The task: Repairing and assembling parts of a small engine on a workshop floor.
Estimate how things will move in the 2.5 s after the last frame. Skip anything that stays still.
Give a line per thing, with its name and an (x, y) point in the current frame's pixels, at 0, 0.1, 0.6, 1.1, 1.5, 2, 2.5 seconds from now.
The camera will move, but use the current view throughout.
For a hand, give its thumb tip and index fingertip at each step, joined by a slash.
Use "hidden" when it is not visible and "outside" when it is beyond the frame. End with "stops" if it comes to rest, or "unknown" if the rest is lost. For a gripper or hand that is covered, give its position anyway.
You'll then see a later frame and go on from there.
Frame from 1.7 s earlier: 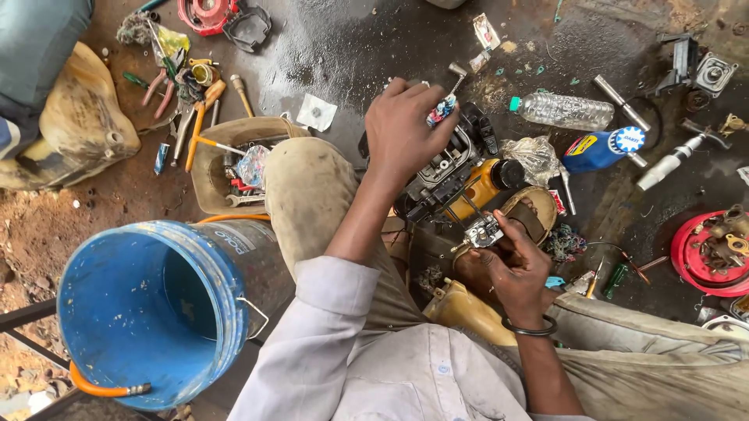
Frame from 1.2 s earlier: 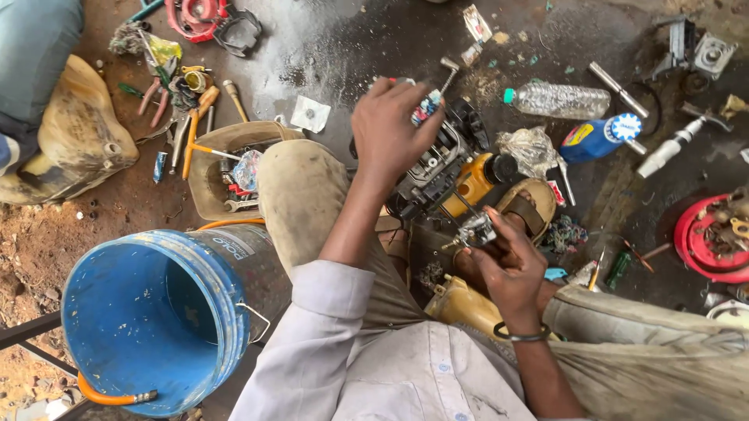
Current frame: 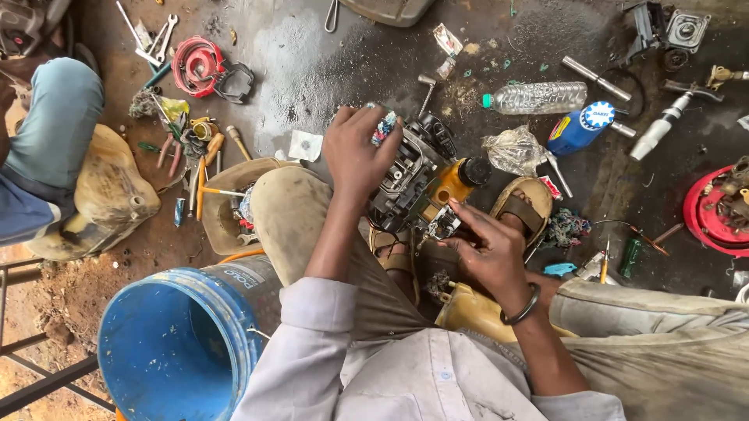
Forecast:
small engine with yellow fuel tank: (410, 175) (409, 175) (410, 172) (403, 175) (391, 178) (389, 178) (397, 176)
small metal carburetor: (444, 222) (443, 223) (426, 212) stops
multicolored cleaning rag: (384, 127) (383, 127) (384, 129) (373, 125) (348, 135) (354, 135) (361, 139)
left hand: (398, 124)/(386, 120) (399, 126)/(386, 119) (401, 124)/(389, 118) (392, 120)/(378, 111) (362, 128)/(346, 121) (369, 129)/(352, 119) (373, 135)/(364, 127)
right hand: (449, 240)/(454, 201) (446, 239)/(454, 202) (426, 234)/(438, 190) (430, 239)/(451, 199) (426, 238)/(434, 200) (434, 226)/(440, 203) (436, 227)/(440, 207)

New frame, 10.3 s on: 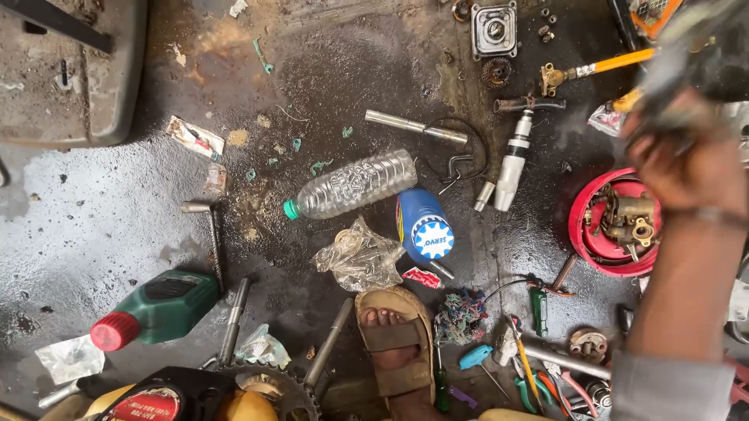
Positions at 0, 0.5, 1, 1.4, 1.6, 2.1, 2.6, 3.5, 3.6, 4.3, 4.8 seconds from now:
black plastic air filter housing: (676, 70) (605, 143) outside outside outside hidden hidden outside hidden outside outside
right hand: (677, 103)/(662, 79) (626, 157)/(620, 145) outside/(731, 283) outside outside outside outside outside outside outside unknown

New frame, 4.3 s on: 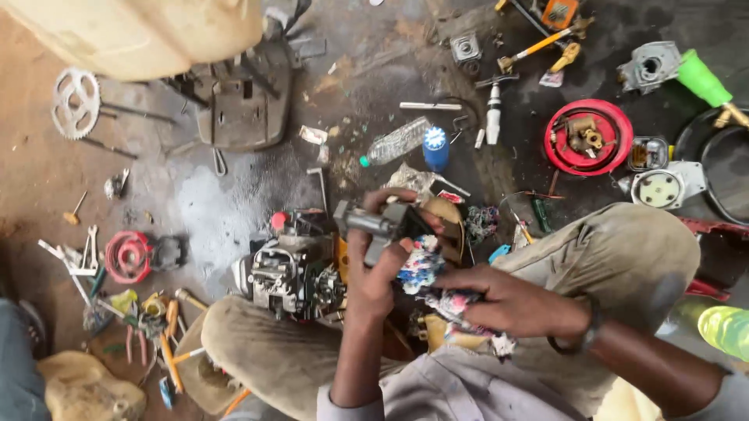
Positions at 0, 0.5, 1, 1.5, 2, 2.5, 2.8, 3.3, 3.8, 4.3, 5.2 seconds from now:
multicolored cleaning rag: (431, 278) (560, 182) (434, 285) (491, 280) (481, 357) (501, 343) (489, 369) (498, 306) (530, 297) (493, 285) (455, 292)
black plastic air filter housing: (384, 230) (390, 269) (394, 246) (412, 276) (400, 273) (411, 277) (409, 279) (406, 270) (420, 254) (410, 260) (363, 248)
left hand: (410, 245)/(409, 196) (370, 242)/(393, 217) (409, 247)/(408, 223) (423, 269)/(423, 225) (431, 281)/(421, 225) (443, 288)/(435, 232) (445, 294)/(436, 236) (434, 282)/(425, 223) (393, 222)/(407, 198) (382, 222)/(412, 228) (357, 228)/(359, 216)
right hand: (469, 312)/(437, 288) (540, 185)/(556, 159) (445, 295)/(428, 256) (484, 287)/(497, 260) (468, 336)/(449, 307) (480, 327)/(458, 304) (465, 339)/(451, 315) (483, 292)/(471, 268) (497, 294)/(500, 265) (457, 290)/(453, 252) (431, 303)/(424, 265)

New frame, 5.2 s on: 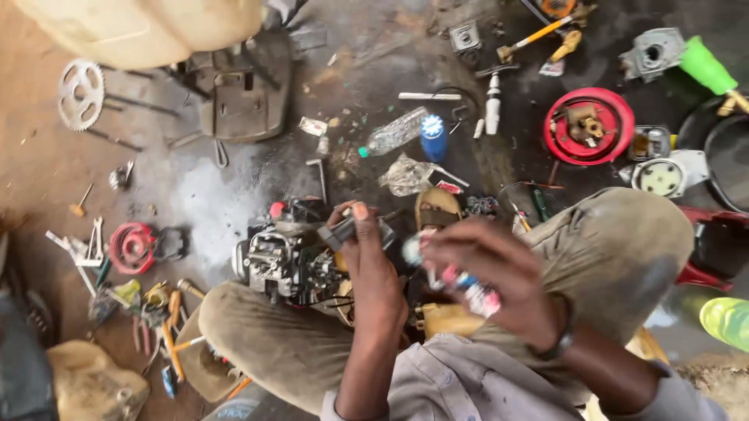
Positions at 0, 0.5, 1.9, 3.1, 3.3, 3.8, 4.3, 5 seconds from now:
multicolored cleaning rag: (456, 278) (460, 306) (511, 333) (472, 311) (504, 256) (443, 282) (481, 275) (471, 311)
black plastic air filter housing: (365, 236) (380, 243) (445, 246) (411, 237) (402, 271) (427, 287) (428, 258) (422, 245)
left hand: (359, 215)/(362, 205) (325, 231)/(351, 206) (384, 260)/(408, 198) (434, 243)/(410, 211) (389, 252)/(415, 212) (376, 245)/(429, 226) (393, 240)/(419, 228) (400, 246)/(395, 224)
right hand: (433, 290)/(426, 251) (435, 297)/(435, 278) (492, 286)/(487, 267) (482, 312)/(450, 285) (488, 252)/(482, 228) (452, 277)/(419, 255) (452, 281)/(432, 252) (459, 309)/(434, 283)

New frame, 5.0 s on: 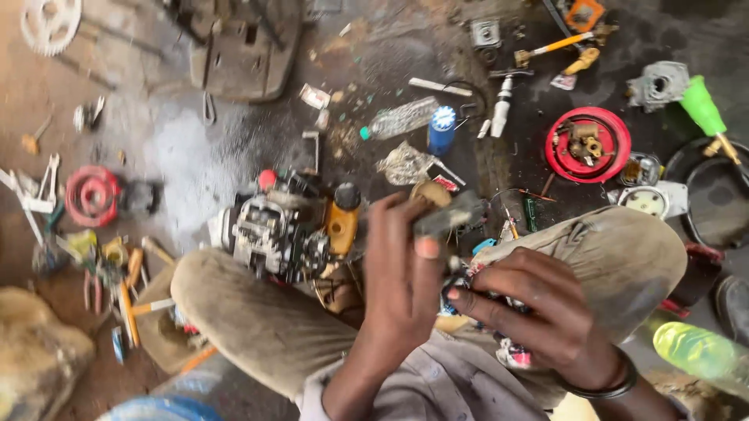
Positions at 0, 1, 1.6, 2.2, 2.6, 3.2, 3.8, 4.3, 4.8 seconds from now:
multicolored cleaning rag: (497, 318) (501, 302) (526, 290) (476, 318) (460, 306) (489, 350) (490, 296) (472, 310) (448, 251)
black plastic air filter housing: (451, 240) (416, 259) (403, 264) (423, 287) (440, 300) (429, 296) (423, 289) (432, 276) (430, 293)
left hand: (428, 238)/(420, 212) (374, 238)/(390, 238) (363, 233)/(385, 234) (413, 276)/(420, 255) (437, 258)/(438, 257) (424, 250)/(422, 248) (401, 234)/(434, 219) (427, 265)/(432, 221) (408, 240)/(446, 240)
right hand: (481, 312)/(461, 284) (490, 301)/(484, 277) (513, 278)/(529, 259) (453, 306)/(459, 283) (459, 322)/(452, 292) (480, 359)/(458, 339) (463, 292)/(471, 272) (462, 317)/(454, 278) (470, 288)/(455, 266)

